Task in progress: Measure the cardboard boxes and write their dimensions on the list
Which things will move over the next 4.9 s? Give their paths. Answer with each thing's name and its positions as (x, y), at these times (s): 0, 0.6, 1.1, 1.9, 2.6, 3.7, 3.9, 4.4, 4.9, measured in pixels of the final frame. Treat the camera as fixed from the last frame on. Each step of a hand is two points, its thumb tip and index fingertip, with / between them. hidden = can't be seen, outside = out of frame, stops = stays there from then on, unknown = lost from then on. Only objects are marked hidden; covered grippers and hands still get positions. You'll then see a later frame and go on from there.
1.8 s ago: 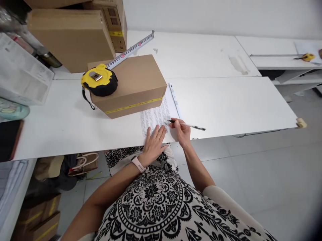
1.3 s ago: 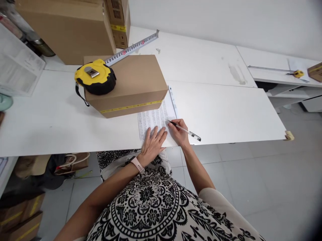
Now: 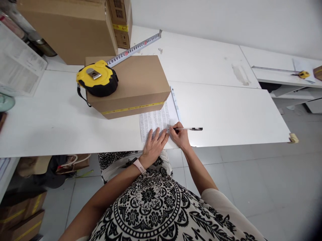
yellow and black tape measure: (98, 78) (98, 78) (98, 78) (98, 78) (98, 78) (98, 78) (98, 78) (99, 80) (66, 78)
pen with black cap: (187, 129) (187, 128) (188, 129) (189, 129) (190, 129) (190, 128) (196, 133) (176, 131) (179, 144)
left hand: (162, 143)/(168, 133) (162, 143)/(168, 133) (161, 143)/(169, 133) (161, 143)/(168, 134) (160, 144)/(169, 133) (161, 143)/(169, 133) (163, 145)/(169, 134) (117, 96)/(78, 68) (44, 62)/(54, 65)
right hand: (170, 127)/(174, 131) (171, 127)/(175, 131) (170, 127)/(175, 131) (171, 126)/(176, 130) (172, 126)/(177, 130) (173, 125)/(177, 130) (179, 122)/(179, 124) (181, 122)/(177, 112) (191, 117)/(193, 106)

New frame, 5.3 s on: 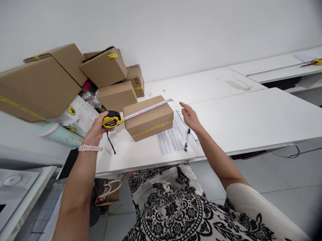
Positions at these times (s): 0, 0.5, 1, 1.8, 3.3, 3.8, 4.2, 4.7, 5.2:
yellow and black tape measure: (112, 120) (108, 120) (108, 123) (150, 161) (166, 144) (136, 154) (129, 140) (100, 142) (101, 141)
cardboard box with yellow tape: (148, 118) (148, 118) (148, 118) (148, 118) (148, 118) (148, 118) (137, 121) (131, 126) (136, 124)
left hand: (109, 113)/(112, 116) (105, 114)/(108, 117) (104, 115)/(108, 119) (145, 161)/(154, 148) (164, 139)/(165, 133) (139, 159)/(130, 141) (128, 146)/(128, 128) (96, 145)/(97, 133) (92, 146)/(100, 131)
right hand: (181, 109)/(179, 103) (163, 110)/(167, 97) (162, 111)/(165, 100) (153, 93)/(149, 89) (145, 101)/(147, 102) (174, 101)/(170, 100) (166, 120)/(161, 116) (165, 139)/(162, 134) (155, 137)/(158, 123)

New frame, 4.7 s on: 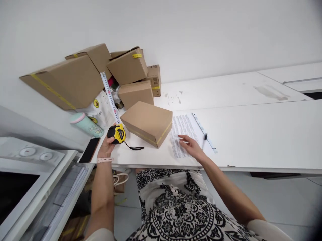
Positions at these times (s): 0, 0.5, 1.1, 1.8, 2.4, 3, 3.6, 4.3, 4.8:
yellow and black tape measure: (117, 135) (118, 134) (125, 137) (176, 177) (202, 186) (213, 186) (139, 179) (130, 145) (129, 135)
cardboard box with yellow tape: (148, 123) (154, 123) (172, 123) (162, 130) (164, 132) (164, 132) (164, 132) (157, 115) (161, 119)
left hand: (116, 137)/(117, 126) (113, 138)/(119, 124) (118, 138)/(127, 116) (172, 172)/(177, 155) (211, 188)/(198, 164) (225, 197)/(205, 162) (136, 170)/(140, 149) (132, 151)/(127, 132) (139, 139)/(126, 123)
right hand: (180, 141)/(177, 136) (172, 138)/(175, 124) (196, 110)/(194, 106) (192, 116)/(188, 108) (172, 107)/(168, 109) (169, 109)/(168, 111) (192, 101)/(183, 105) (185, 126)/(183, 111) (194, 133)/(193, 126)

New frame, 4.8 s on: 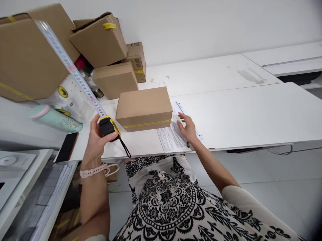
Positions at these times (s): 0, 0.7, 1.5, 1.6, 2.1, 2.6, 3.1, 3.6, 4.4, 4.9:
yellow and black tape measure: (109, 128) (119, 117) (130, 105) stops
pen with black cap: (188, 143) (191, 134) (198, 139) (203, 139) (201, 136) stops
right hand: (179, 121)/(179, 113) (191, 132)/(189, 130) (186, 134)/(186, 133) (186, 134)/(187, 136) (184, 135)/(190, 140) stops

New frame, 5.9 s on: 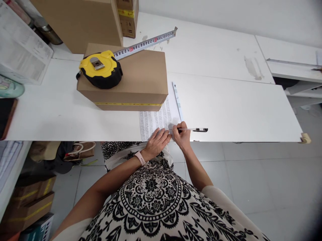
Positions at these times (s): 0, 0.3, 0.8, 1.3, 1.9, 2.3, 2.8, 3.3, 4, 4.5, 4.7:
yellow and black tape measure: (101, 70) (101, 70) (101, 70) (101, 70) (101, 70) (101, 70) (102, 69) (52, 56) (40, 53) (44, 58) (46, 58)
pen with black cap: (192, 129) (192, 129) (193, 129) (195, 130) (202, 135) (195, 131) (193, 124) stops
left hand: (168, 141)/(171, 135) (168, 141)/(171, 135) (168, 141)/(171, 135) (168, 141)/(171, 135) (167, 141)/(171, 136) (165, 137)/(166, 129) (120, 80)/(80, 45) (29, 26)/(46, 41) (34, 34)/(46, 47) (37, 40)/(49, 52) (39, 38)/(51, 52)
right hand: (173, 126)/(178, 131) (173, 125)/(179, 131) (174, 125)/(179, 131) (175, 125)/(179, 130) (180, 122)/(182, 126) (195, 118)/(191, 111) (194, 119)/(192, 109) (197, 113)/(198, 105) (154, 91)/(172, 67) (152, 89)/(158, 72) (152, 89)/(157, 73)

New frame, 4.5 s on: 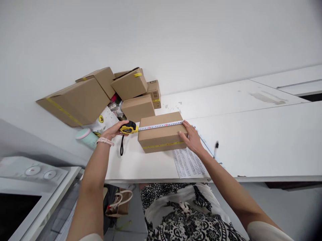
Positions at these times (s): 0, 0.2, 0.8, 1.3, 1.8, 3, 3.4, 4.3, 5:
yellow and black tape measure: (128, 128) (128, 128) (126, 128) (125, 129) (124, 136) (179, 170) (178, 171) (136, 144) (186, 174)
cardboard box with yellow tape: (163, 132) (163, 132) (163, 132) (163, 132) (163, 132) (163, 132) (163, 132) (170, 130) (170, 132)
left hand: (130, 122)/(130, 125) (130, 121)/(131, 125) (127, 122)/(127, 126) (127, 123)/(128, 127) (126, 134)/(127, 130) (176, 160)/(184, 164) (177, 165)/(182, 163) (132, 141)/(138, 133) (182, 161)/(193, 166)
right hand: (179, 132)/(181, 122) (179, 132)/(180, 123) (180, 132)/(183, 120) (179, 132)/(182, 121) (183, 111)/(188, 100) (168, 115)/(164, 115) (168, 107)/(165, 108) unknown

